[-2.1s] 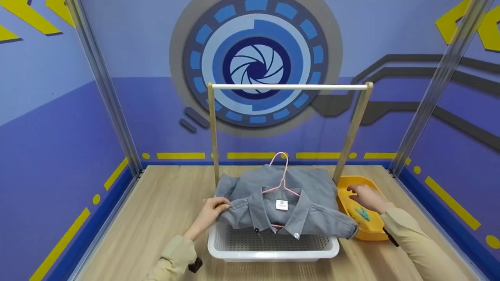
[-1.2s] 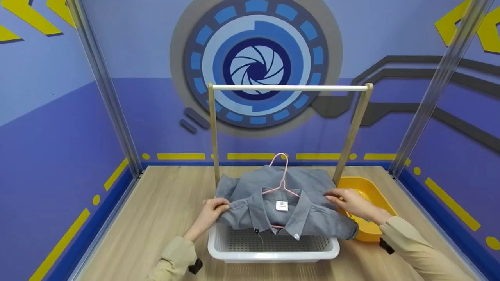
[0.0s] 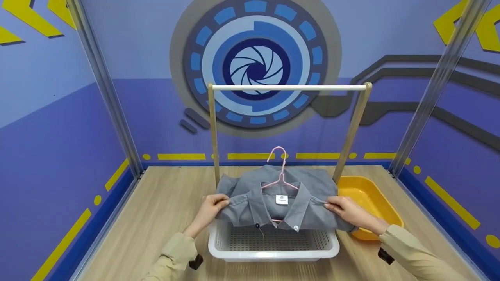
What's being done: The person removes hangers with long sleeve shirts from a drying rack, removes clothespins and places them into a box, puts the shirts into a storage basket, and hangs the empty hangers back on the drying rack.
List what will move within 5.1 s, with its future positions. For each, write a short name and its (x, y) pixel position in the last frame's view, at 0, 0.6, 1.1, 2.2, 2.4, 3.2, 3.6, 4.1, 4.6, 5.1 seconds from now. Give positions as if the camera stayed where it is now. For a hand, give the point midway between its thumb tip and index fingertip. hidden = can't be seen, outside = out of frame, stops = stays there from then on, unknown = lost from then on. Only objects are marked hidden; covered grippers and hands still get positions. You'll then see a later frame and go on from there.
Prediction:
pink wire hanger: (281, 182) (282, 180) (280, 180) (281, 177) (279, 178) (277, 180) (276, 180) (267, 177) (262, 174) (258, 172)
left hand: (233, 204) (238, 201) (247, 195) (267, 183) (269, 183) (266, 185) (265, 185) (258, 183) (252, 180) (251, 180)
right hand: (327, 210) (329, 208) (327, 208) (325, 203) (324, 202) (324, 202) (325, 201) (339, 198) (340, 193) (336, 192)

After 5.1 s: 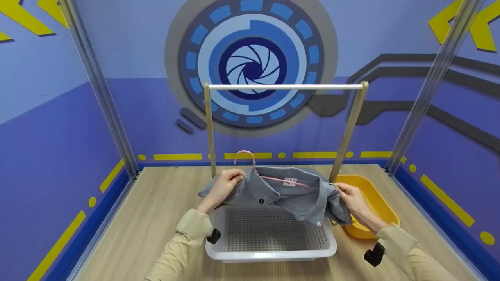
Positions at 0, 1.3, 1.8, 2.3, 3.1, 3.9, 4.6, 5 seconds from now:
pink wire hanger: (255, 172) (257, 168) (259, 168) (264, 169) (265, 168) (260, 166) (251, 165) (250, 162)
left hand: (248, 180) (250, 176) (251, 177) (255, 177) (257, 173) (254, 174) (249, 172) (248, 170)
right hand: (334, 191) (328, 183) (324, 185) (328, 180) (338, 177) (337, 182) (334, 181) (330, 182)

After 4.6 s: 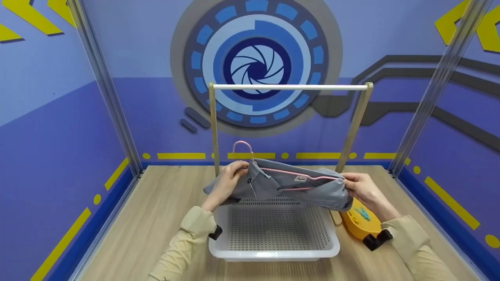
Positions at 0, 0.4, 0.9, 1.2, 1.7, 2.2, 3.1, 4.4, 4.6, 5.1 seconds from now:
gray long sleeve shirt: (280, 184) (278, 184) (276, 185) (275, 185) (274, 186) (274, 188) (276, 193) (275, 196) stops
pink wire hanger: (255, 165) (253, 162) (252, 161) (255, 161) (254, 162) (254, 163) (258, 166) (262, 169) stops
right hand: (337, 181) (334, 182) (332, 187) (325, 190) (314, 194) (306, 203) (335, 183) (305, 177) (300, 179) (293, 186)

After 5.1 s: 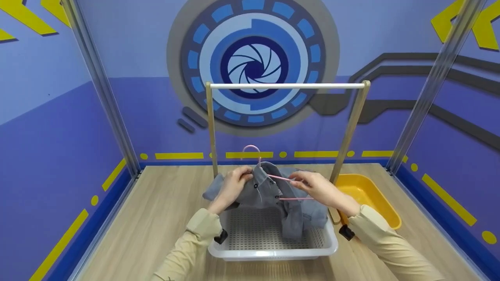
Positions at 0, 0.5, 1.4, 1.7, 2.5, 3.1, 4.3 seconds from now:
pink wire hanger: (262, 171) (263, 172) (277, 174) (288, 171) (311, 169) (323, 164) (333, 148)
left hand: (257, 176) (258, 178) (257, 180) (254, 179) (246, 179) (237, 175) (264, 183)
right hand: (291, 184) (292, 189) (307, 190) (318, 189) (342, 186) (354, 183) (355, 176)

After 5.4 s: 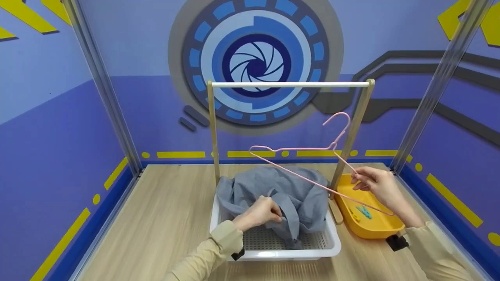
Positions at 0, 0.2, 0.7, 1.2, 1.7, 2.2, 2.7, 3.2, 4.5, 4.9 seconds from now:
gray long sleeve shirt: (277, 200) (277, 201) (272, 209) stops
pink wire hanger: (332, 151) (332, 151) (332, 150) (332, 150) (332, 149) (332, 148) (329, 148) (328, 148) (333, 108) (331, 108)
left hand: (285, 221) (284, 226) (278, 202) (253, 169) (231, 142) (216, 127) (216, 125) (219, 127) stops
right hand: (355, 179) (355, 179) (356, 178) (356, 177) (356, 177) (357, 175) (354, 174) (354, 174) (353, 137) (349, 138)

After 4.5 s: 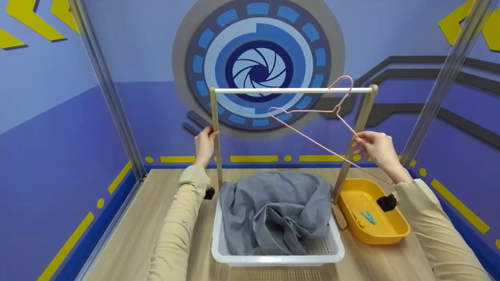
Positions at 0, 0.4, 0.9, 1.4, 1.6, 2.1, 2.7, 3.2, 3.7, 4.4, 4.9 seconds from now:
pink wire hanger: (335, 113) (333, 114) (327, 121) stops
left hand: (222, 133) (222, 134) (221, 134) (222, 133) (221, 133) (221, 133) (220, 128) (244, 141) (259, 157) (261, 175) (260, 183)
right hand: (356, 142) (352, 143) (346, 148) (345, 149) (344, 149) (344, 145) (334, 141) (312, 155) (292, 169) (296, 183) (298, 186)

